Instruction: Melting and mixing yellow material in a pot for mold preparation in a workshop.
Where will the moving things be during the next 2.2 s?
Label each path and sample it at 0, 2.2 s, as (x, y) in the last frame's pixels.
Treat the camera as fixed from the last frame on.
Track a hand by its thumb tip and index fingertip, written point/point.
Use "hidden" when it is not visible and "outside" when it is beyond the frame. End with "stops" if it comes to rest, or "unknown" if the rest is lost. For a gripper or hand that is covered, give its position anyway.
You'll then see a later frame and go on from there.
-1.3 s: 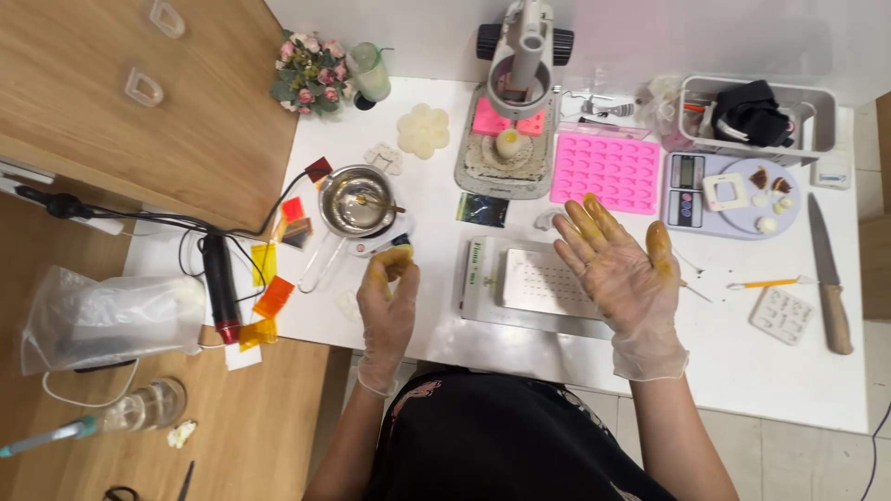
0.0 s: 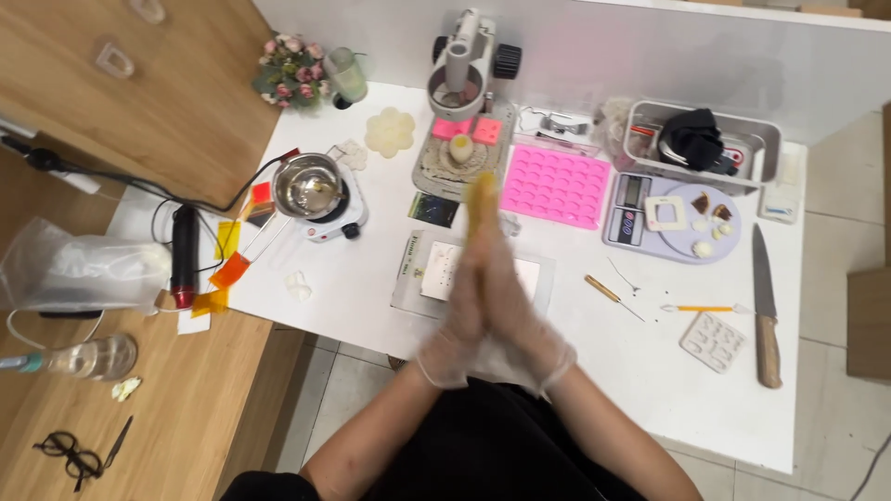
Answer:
left hand: (486, 229)/(476, 175) (555, 374)/(530, 314)
right hand: (491, 231)/(482, 174) (504, 224)/(504, 294)

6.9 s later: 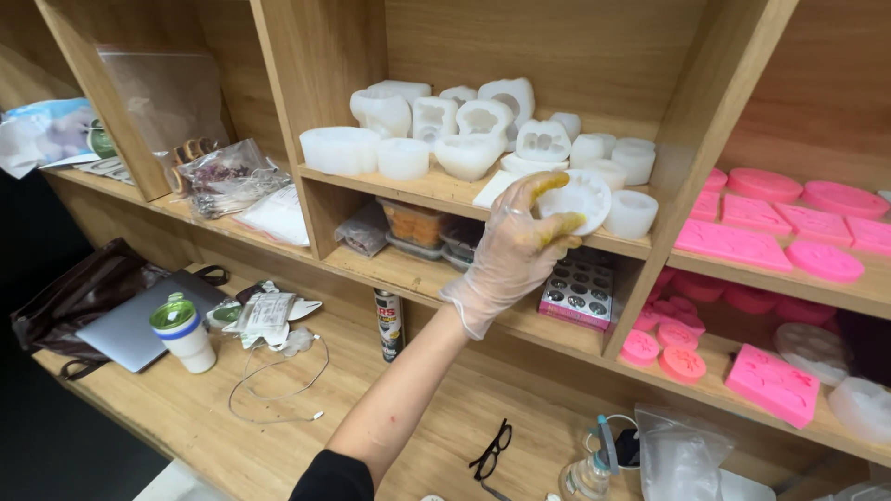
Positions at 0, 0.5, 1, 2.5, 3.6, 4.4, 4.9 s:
round white silicone flower mold: (575, 200) (571, 200) hidden (464, 428) (493, 365) (459, 312) (456, 309)
left hand: (583, 240)/(579, 223) (577, 225)/(570, 194) (537, 231)/(520, 211) (433, 444)/(438, 389) (461, 357)/(485, 328) (454, 312)/(482, 292) (429, 302)/(436, 271)

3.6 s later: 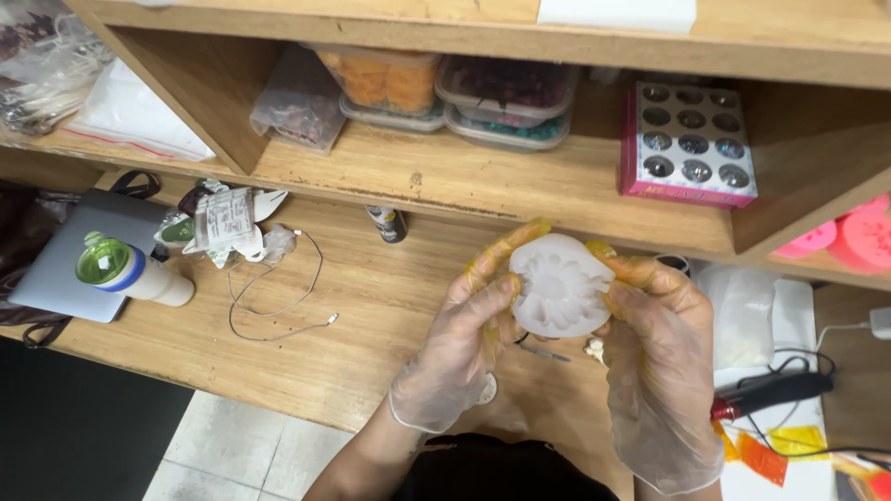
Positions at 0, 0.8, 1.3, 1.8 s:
round white silicone flower mold: (560, 287) (507, 224) (505, 227) (572, 44)
left hand: (517, 287)/(537, 228) (495, 222)/(527, 176) (468, 234)/(461, 166) (509, 44)/outside
right hand: (613, 294)/(608, 269) (533, 246)/(556, 195) (554, 250)/(572, 199) (697, 291)/(739, 235)

